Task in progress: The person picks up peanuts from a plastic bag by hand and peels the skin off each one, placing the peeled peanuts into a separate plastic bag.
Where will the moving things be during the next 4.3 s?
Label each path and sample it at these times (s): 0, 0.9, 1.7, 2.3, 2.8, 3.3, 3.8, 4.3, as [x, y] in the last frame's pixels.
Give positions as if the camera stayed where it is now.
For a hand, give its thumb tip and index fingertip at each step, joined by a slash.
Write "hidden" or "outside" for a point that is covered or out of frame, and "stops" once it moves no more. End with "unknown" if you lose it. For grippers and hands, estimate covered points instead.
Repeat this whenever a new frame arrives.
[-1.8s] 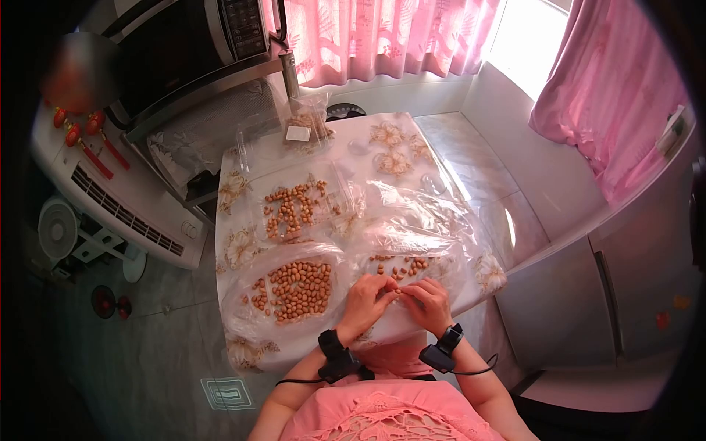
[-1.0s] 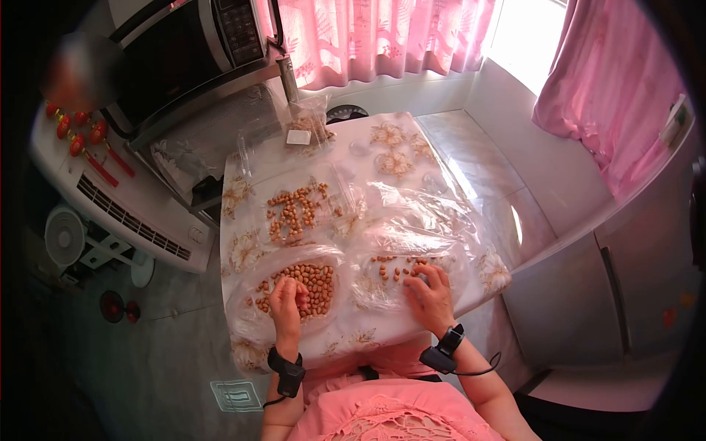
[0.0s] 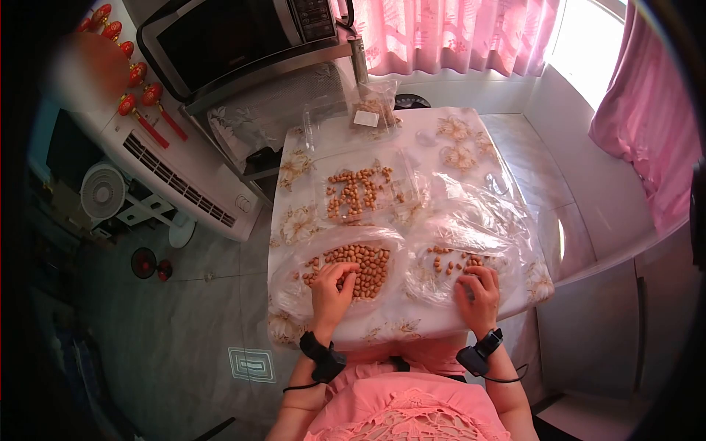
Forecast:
left hand: [354, 275]/[357, 268] [453, 288]/[451, 284] stops

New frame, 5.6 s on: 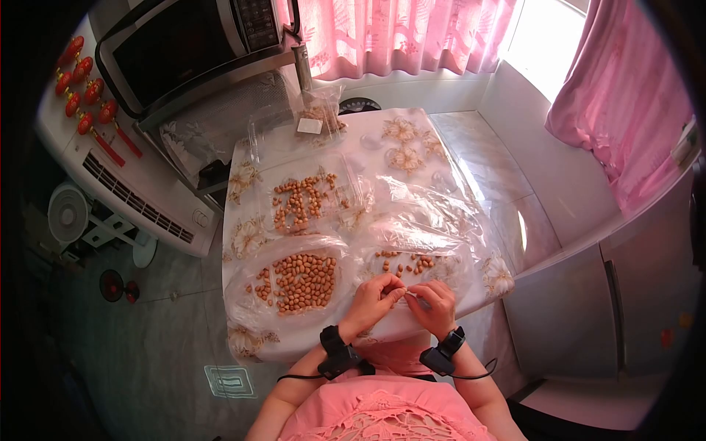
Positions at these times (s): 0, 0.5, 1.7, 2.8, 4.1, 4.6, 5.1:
peanut: [406, 289] [381, 281] hidden hidden hidden hidden hidden
left hand: [404, 290]/[402, 288] [380, 281]/[384, 278] [295, 276]/[298, 267] [356, 293]/[364, 287] [396, 281]/[398, 277] [398, 282]/[396, 279] [404, 291]/[403, 286]
right hand: [409, 295]/[412, 291] [411, 292]/[415, 287] [409, 294]/[415, 288] [409, 294]/[414, 289] [409, 293]/[414, 289] [411, 292]/[415, 289] [421, 285]/[421, 282]

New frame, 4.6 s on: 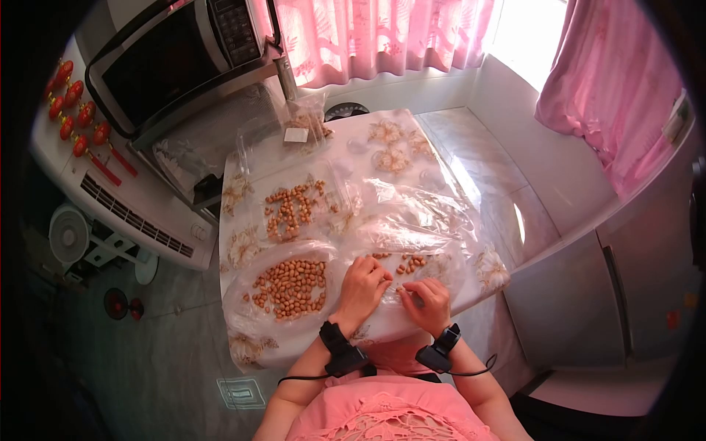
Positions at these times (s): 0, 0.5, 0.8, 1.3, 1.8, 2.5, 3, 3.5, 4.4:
left hand: [389, 282]/[387, 280] [397, 291]/[395, 286] stops

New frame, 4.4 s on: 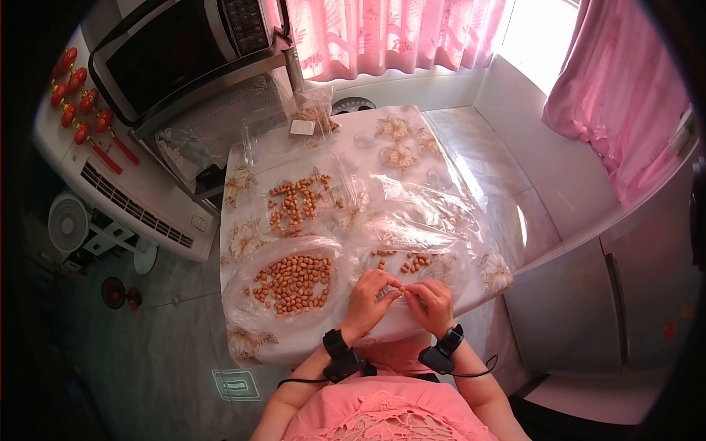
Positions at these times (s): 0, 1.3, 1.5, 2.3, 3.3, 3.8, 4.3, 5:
peanut: [403, 289] [365, 289] [315, 278] hidden hidden hidden hidden hidden
left hand: [400, 291]/[396, 286] [366, 293]/[361, 287] [317, 284]/[312, 278] [402, 273]/[404, 268] [361, 280]/[373, 285] [400, 295]/[398, 288] stops
right hand: [407, 292]/[409, 290] [407, 293]/[410, 288] [407, 294]/[409, 288] [416, 284]/[416, 277] [416, 284]/[416, 281] [406, 294]/[407, 290] stops

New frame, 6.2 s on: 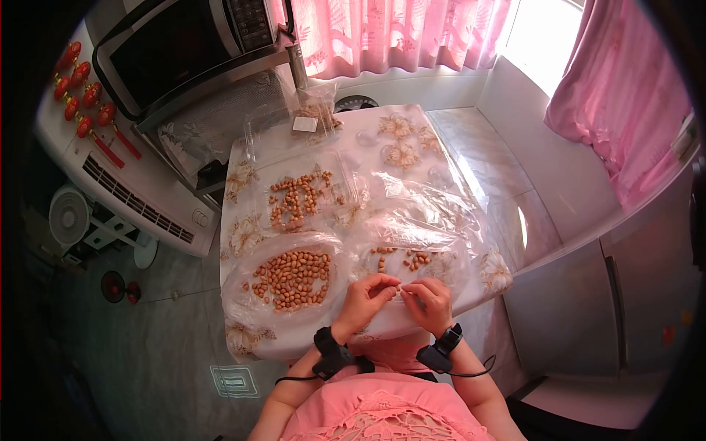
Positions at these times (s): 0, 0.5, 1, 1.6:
left hand: [395, 289]/[397, 282] [390, 286]/[393, 284] [386, 278]/[391, 287] [357, 278]/[366, 287]

